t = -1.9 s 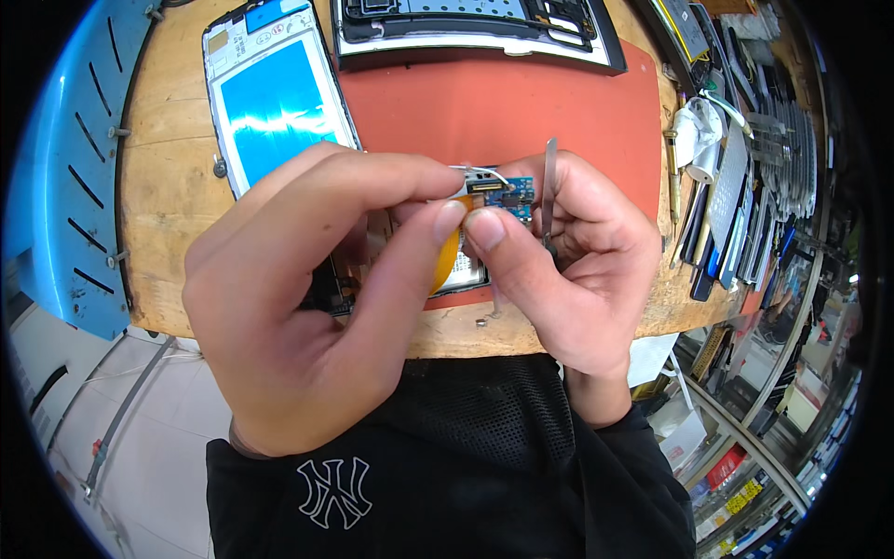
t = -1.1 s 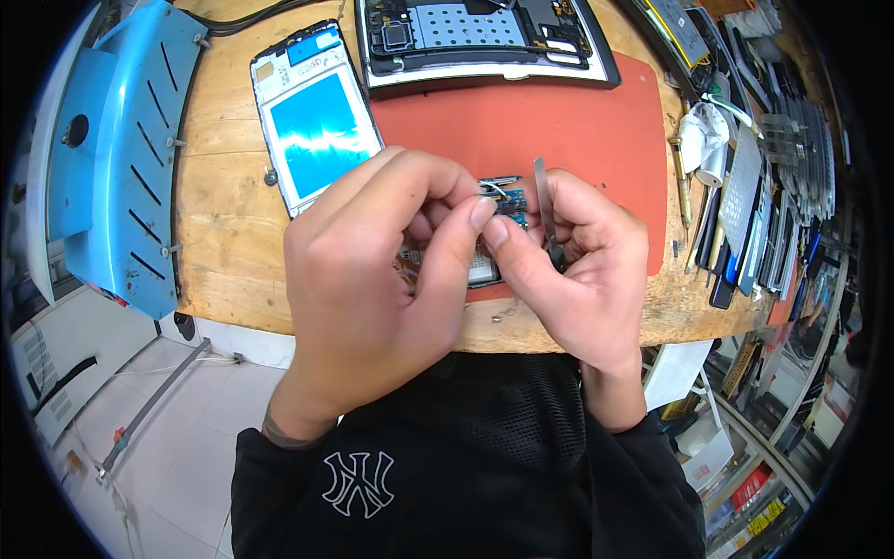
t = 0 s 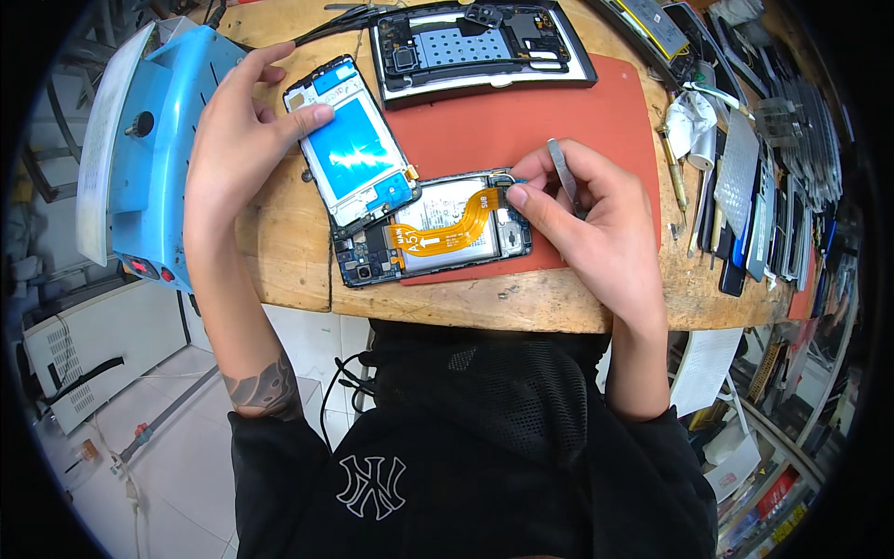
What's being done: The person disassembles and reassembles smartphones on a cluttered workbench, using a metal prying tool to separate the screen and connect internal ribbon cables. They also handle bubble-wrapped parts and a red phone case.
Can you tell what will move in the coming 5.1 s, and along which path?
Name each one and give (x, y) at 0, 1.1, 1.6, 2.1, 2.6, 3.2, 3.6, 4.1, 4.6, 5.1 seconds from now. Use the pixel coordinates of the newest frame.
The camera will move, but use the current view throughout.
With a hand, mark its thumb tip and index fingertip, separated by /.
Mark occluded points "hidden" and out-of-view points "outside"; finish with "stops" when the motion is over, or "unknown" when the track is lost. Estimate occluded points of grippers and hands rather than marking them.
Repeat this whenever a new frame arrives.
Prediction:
phone screen assembly with blue-film back: (349, 145) (360, 165) (326, 160) (454, 75) (537, 152) (516, 150) (503, 143) (476, 135) (458, 124) (448, 119)
metal prying tool with dark handle: (567, 184) hidden hidden hidden (674, 251) (642, 212) (637, 214) (640, 208) (624, 202) (623, 202)
small blue circuit board with orange ribbon cable: (508, 190) (517, 194) (517, 194) (517, 194) (517, 194) (577, 201) (579, 183) (580, 176) (558, 172) (553, 169)
left hand: (324, 120)/(289, 49) (333, 148)/(299, 101) (290, 124)/(277, 74) (368, 97)/(356, 39) (411, 281)/(476, 135) (513, 98)/(519, 94) (501, 89)/(513, 83) (480, 77)/(489, 63) (461, 71)/(468, 62) (448, 68)/(456, 57)
right hand: (518, 199)/(522, 181) (500, 38)/(512, 31) (505, 266)/(495, 153) (610, 203)/(621, 115) (641, 151)/(597, 121) (586, 215)/(598, 191) (574, 199)/(575, 181) (609, 190)/(572, 150) (575, 178)/(571, 148) (571, 183)/(570, 166)

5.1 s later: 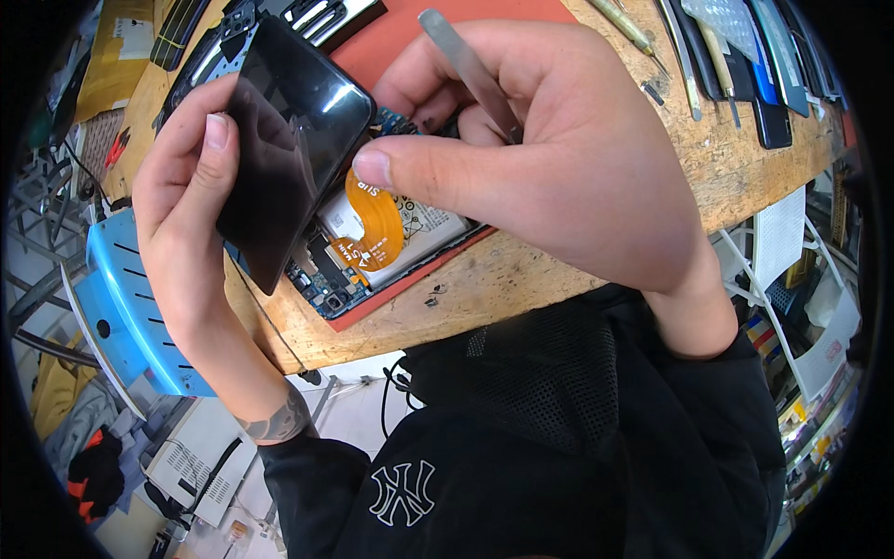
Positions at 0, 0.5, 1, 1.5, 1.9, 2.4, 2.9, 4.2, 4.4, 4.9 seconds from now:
phone screen assembly with blue-film back: (291, 140) (295, 145) (292, 157) (287, 176) (279, 181) (265, 186) (266, 193) (349, 141) (351, 134) (354, 131)
metal prying tool with dark handle: (500, 112) (495, 123) (495, 131) (486, 153) (482, 167) (406, 181) (423, 163) (533, 129) (528, 125) (643, 182)
small blue circuit board with orange ribbon cable: (394, 126) (403, 131) (400, 148) (396, 185) (388, 192) (373, 213) (381, 188) (453, 115) (450, 110) (450, 142)
left hand: (216, 125)/(239, 90) (220, 120)/(242, 84) (223, 124)/(260, 95) (229, 133)/(262, 105) (223, 143)/(255, 110) (216, 151)/(252, 116) (204, 156)/(235, 119) (260, 111)/(289, 81) (274, 107)/(301, 79) (310, 78)/(313, 71)
right hand: (365, 163)/(380, 122) (377, 162)/(386, 121) (383, 175)/(392, 137) (392, 196)/(399, 154) (386, 199)/(393, 141) (382, 210)/(387, 156) (382, 187)/(377, 130) (420, 139)/(415, 110) (420, 129)/(415, 105) (618, 76)/(562, 86)

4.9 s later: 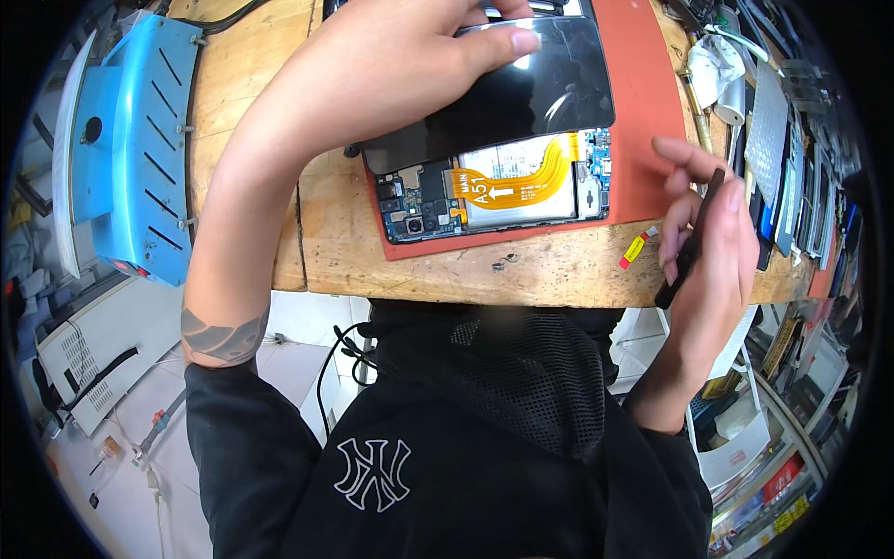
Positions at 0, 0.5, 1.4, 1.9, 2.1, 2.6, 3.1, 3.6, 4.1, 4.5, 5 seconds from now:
phone screen assembly with blue-film back: (500, 95) (507, 76) (478, 102) stops
metal prying tool with dark handle: (691, 240) (643, 256) (480, 246) (469, 241) (470, 241) (468, 239) (467, 238) (470, 242) (463, 238) hidden hidden
left hand: (532, 38)/(517, 31) (523, 93)/(517, 23) (400, 249)/(412, 199) (405, 255)/(429, 191) (404, 255)/(429, 192) (403, 253)/(428, 190) (404, 251)/(428, 191) stops
right hand: (713, 176)/(663, 160) (616, 222)/(616, 171) (500, 292)/(485, 249) (493, 278)/(478, 248) (490, 276)/(477, 243) (487, 273)/(479, 243) (483, 278)/(471, 240) (478, 272)/(475, 251) (481, 277)/(475, 253) (480, 279)/(473, 249) (464, 277)/(459, 253)

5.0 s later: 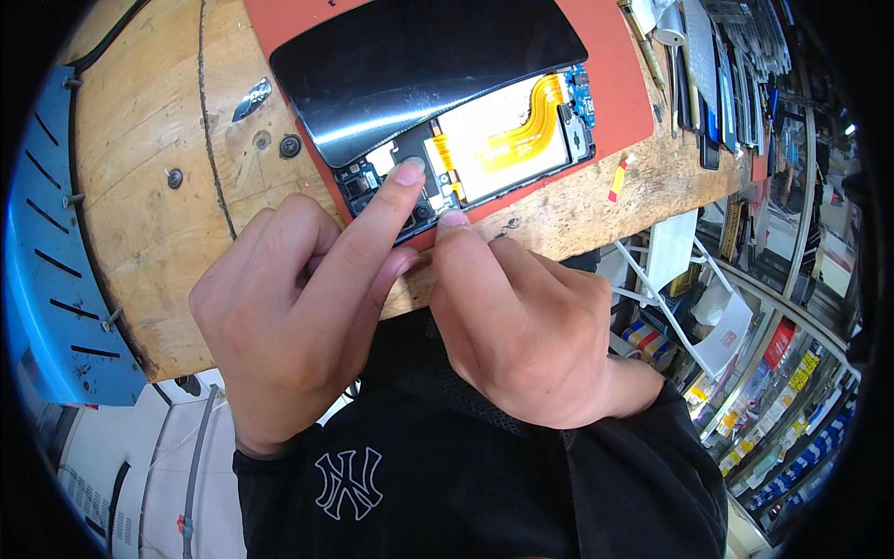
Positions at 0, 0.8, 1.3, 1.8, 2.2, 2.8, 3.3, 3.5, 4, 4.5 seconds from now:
metal prying tool with dark handle: hidden hidden hidden hidden hidden (487, 191) (519, 197) (532, 200) (565, 208) (536, 243)
right hand: (457, 263)/(449, 238) (460, 263)/(466, 244) (467, 259)/(463, 247) (465, 265)/(460, 236) (467, 270)/(457, 231) (500, 200)/(476, 186) (496, 199)/(489, 184) (488, 203)/(476, 181) (484, 227)/(468, 188) (527, 258)/(506, 196)

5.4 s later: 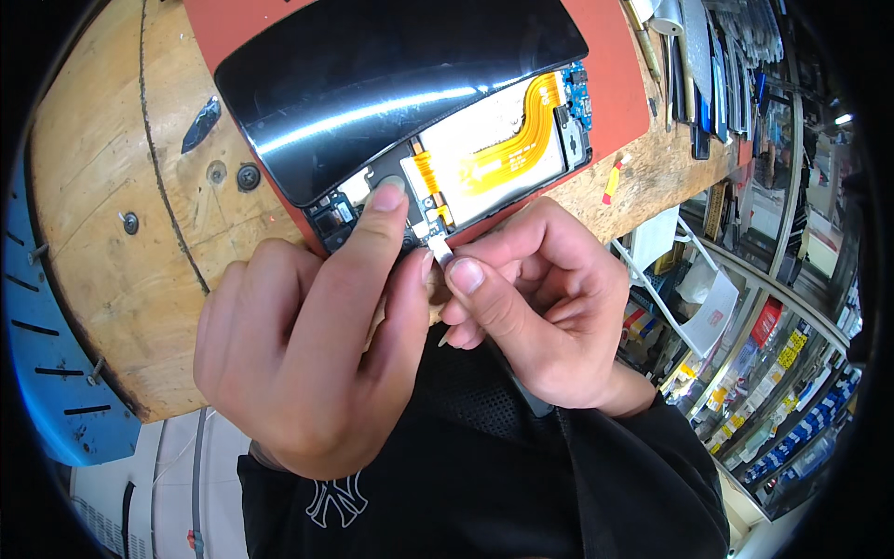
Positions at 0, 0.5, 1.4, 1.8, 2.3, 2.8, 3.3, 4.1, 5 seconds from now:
metal prying tool with dark handle: (450, 266) (455, 285) (463, 322) (472, 328) (477, 331) (477, 324) (477, 317) (475, 310) (462, 314)
left hand: (372, 257)/(370, 199) (387, 270)/(381, 204) (386, 292)/(379, 219) (388, 303)/(375, 231) (381, 316)/(376, 235) (377, 309)/(375, 230) (386, 308)/(378, 227) (387, 299)/(378, 221) (401, 271)/(368, 228)
right hand: (458, 271)/(463, 267) (455, 271)/(467, 275) (447, 286)/(468, 285) (452, 325)/(455, 279) (446, 307)/(459, 287) (446, 293)/(463, 277) (450, 300)/(466, 282) (456, 301)/(465, 279) (441, 306)/(452, 281)

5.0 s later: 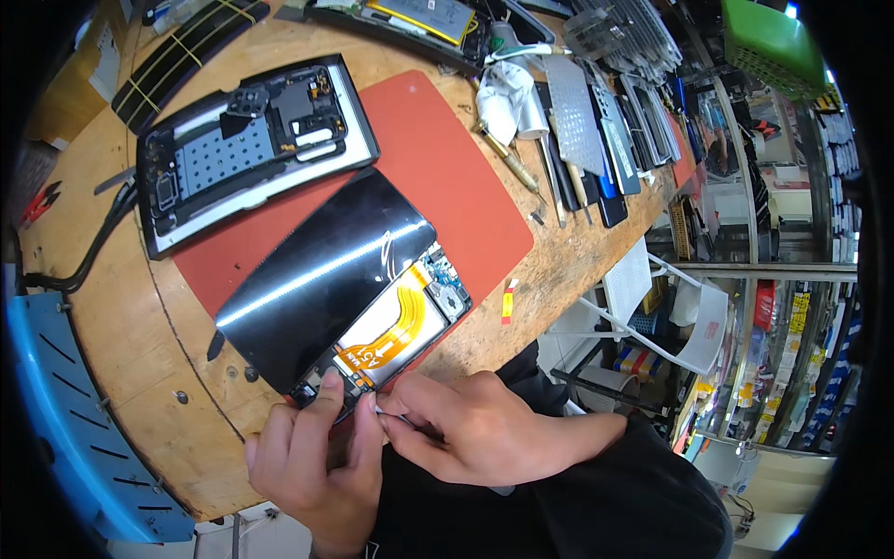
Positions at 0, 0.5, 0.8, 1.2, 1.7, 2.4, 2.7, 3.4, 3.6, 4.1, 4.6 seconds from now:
metal prying tool with dark handle: (416, 426) (423, 418) (503, 372) (552, 200) (506, 197) stops
silver smartphone with handwritten label: (615, 140) (615, 140) (615, 140) (615, 140) (615, 140) (613, 142) (628, 154) (672, 197) (663, 200) (670, 228) (668, 235)
left hand: (365, 406)/(334, 385) (370, 404)/(342, 377) (365, 414)/(336, 383) (257, 396)/(250, 375) (197, 372)/(224, 399) (590, 194)/(565, 194) (612, 136)/(594, 122) (686, 192)/(663, 127) (685, 203)/(654, 126) (682, 209)/(671, 172) (690, 218)/(675, 185)
right hand: (393, 425)/(395, 409) (403, 420)/(398, 400) (469, 358)/(482, 332) (535, 175)/(535, 146) (565, 373)/(566, 367) (608, 171)/(612, 166) (623, 171)/(613, 183) (652, 225)/(626, 211) (645, 223)/(615, 209) (665, 225)/(632, 208) (656, 219)/(636, 194)

